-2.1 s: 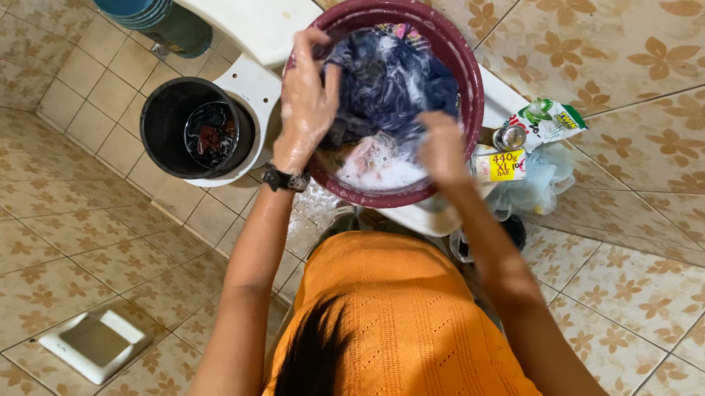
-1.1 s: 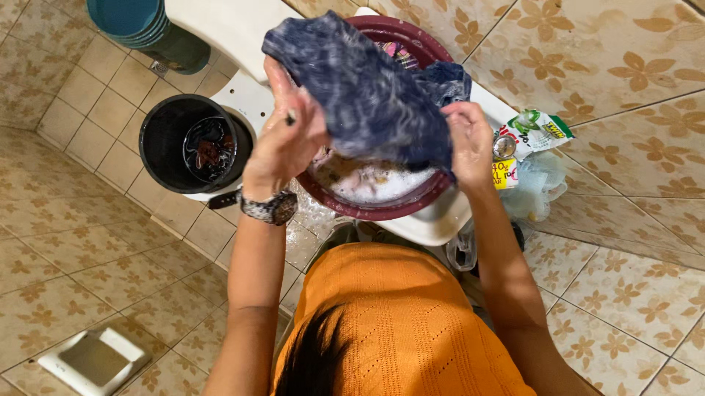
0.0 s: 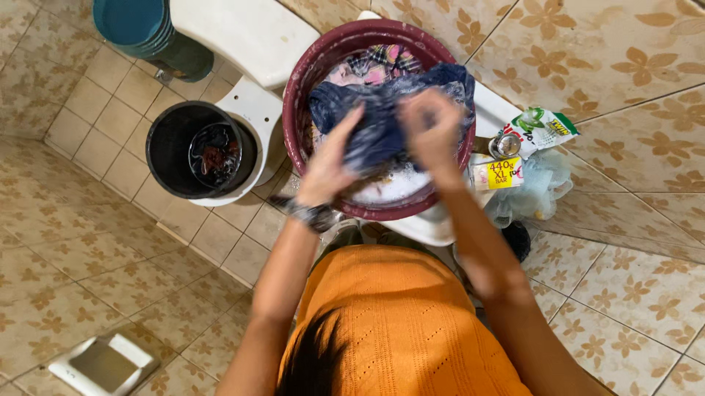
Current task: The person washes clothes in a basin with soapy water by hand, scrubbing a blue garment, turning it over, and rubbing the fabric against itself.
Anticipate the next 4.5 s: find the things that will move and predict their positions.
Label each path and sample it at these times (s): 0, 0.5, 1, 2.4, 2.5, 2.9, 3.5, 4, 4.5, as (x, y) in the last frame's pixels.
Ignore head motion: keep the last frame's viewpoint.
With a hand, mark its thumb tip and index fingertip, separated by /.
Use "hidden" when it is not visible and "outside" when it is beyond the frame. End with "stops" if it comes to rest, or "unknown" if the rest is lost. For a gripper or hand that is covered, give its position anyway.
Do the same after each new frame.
dark blue garment: (388, 114) (389, 110) (382, 114) (401, 106) (396, 108) (399, 116) (394, 111) (379, 122) (399, 105)
left hand: (353, 115)/(367, 119) (343, 127)/(331, 125) (319, 124)/(327, 106) (334, 69)/(330, 60) (319, 68)/(318, 63) (360, 122)/(368, 105) (387, 121)/(398, 110) (364, 114)/(369, 116) (361, 104)/(369, 109)
right hand: (403, 104)/(404, 121) (460, 82)/(471, 73) (421, 101)/(412, 75) (381, 133)/(378, 116) (385, 139)/(379, 122) (336, 163)/(341, 153) (372, 104)/(378, 113) (416, 78)/(425, 94) (384, 114)/(378, 122)

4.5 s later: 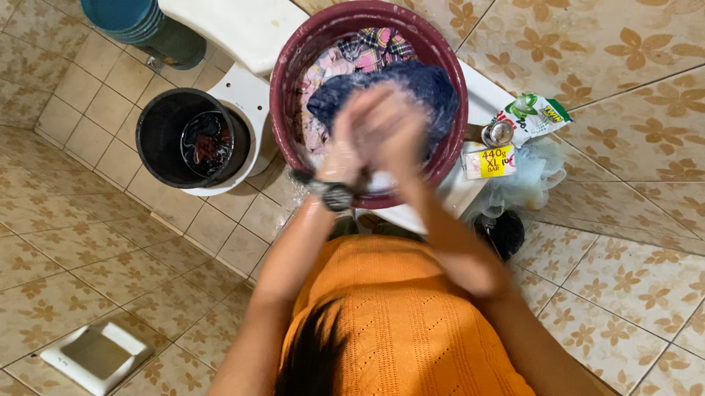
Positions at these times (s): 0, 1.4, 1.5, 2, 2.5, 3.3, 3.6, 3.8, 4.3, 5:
dark blue garment: (391, 99) (380, 103) (383, 110) (388, 115) (396, 109) (378, 118) (371, 123) (380, 117) (372, 106) (359, 106)
left hand: (354, 98)/(362, 103) (306, 71)/(320, 65) (342, 88)/(365, 88) (330, 94)/(345, 92) (256, 103)/(293, 75) (383, 117)/(388, 112) (350, 159)/(326, 156) (356, 135)/(354, 131) (328, 87)/(345, 82) (330, 100)/(319, 86)
right hand: (376, 108)/(370, 116) (430, 105)/(424, 80) (388, 128)/(384, 94) (460, 80)/(451, 73) (514, 77)/(496, 58) (369, 115)/(379, 132) (427, 98)/(443, 81) (379, 163)/(406, 123) (378, 124)/(365, 105) (394, 88)/(443, 60)

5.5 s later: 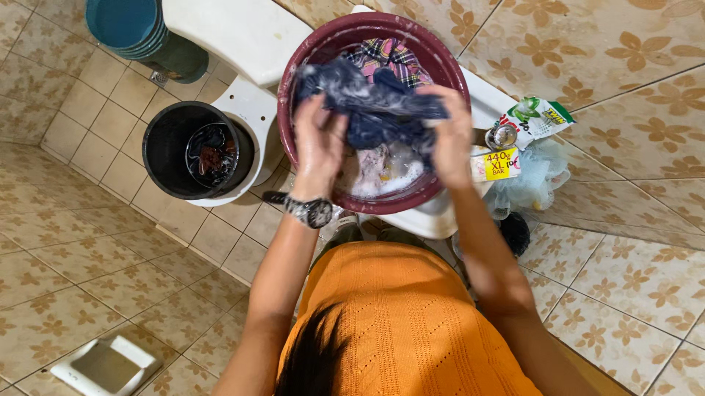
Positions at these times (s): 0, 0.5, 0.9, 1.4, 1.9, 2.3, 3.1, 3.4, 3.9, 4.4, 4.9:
dark blue garment: (374, 106) (366, 126) (372, 107) (377, 94) (385, 106) (381, 98) (380, 90) (380, 114) (386, 112) (381, 99) (357, 126)
left hand: (327, 97)/(317, 88) (352, 119)/(363, 118) (326, 120)/(332, 113) (324, 81)/(347, 75) (367, 114)/(375, 100) (335, 64)/(392, 73) (243, 48)/(327, 22) (350, 102)/(373, 101) (378, 113)/(394, 117) (388, 102)/(396, 85) (336, 90)/(349, 84)
right hand: (424, 119)/(416, 103) (399, 108)/(404, 110) (419, 98)/(445, 52) (401, 121)/(398, 97) (351, 124)/(352, 132) (423, 63)/(434, 66) (466, 96)/(464, 79) (331, 155)/(340, 148) (345, 162)/(348, 175) (354, 132)/(388, 96) (350, 142)/(353, 102)

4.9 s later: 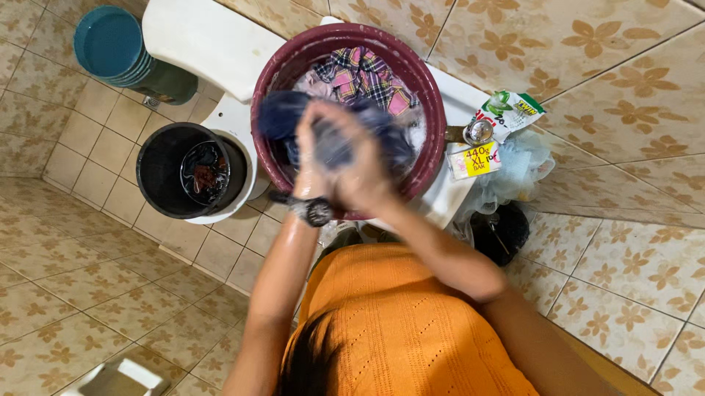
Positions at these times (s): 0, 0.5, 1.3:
dark blue garment: (336, 132) (330, 125) (359, 128)
left hand: (314, 99)/(326, 92) (344, 109)/(356, 110) (330, 133)/(308, 131)
right hand: (328, 149)/(328, 110) (318, 145)/(325, 133) (435, 86)/(439, 62)

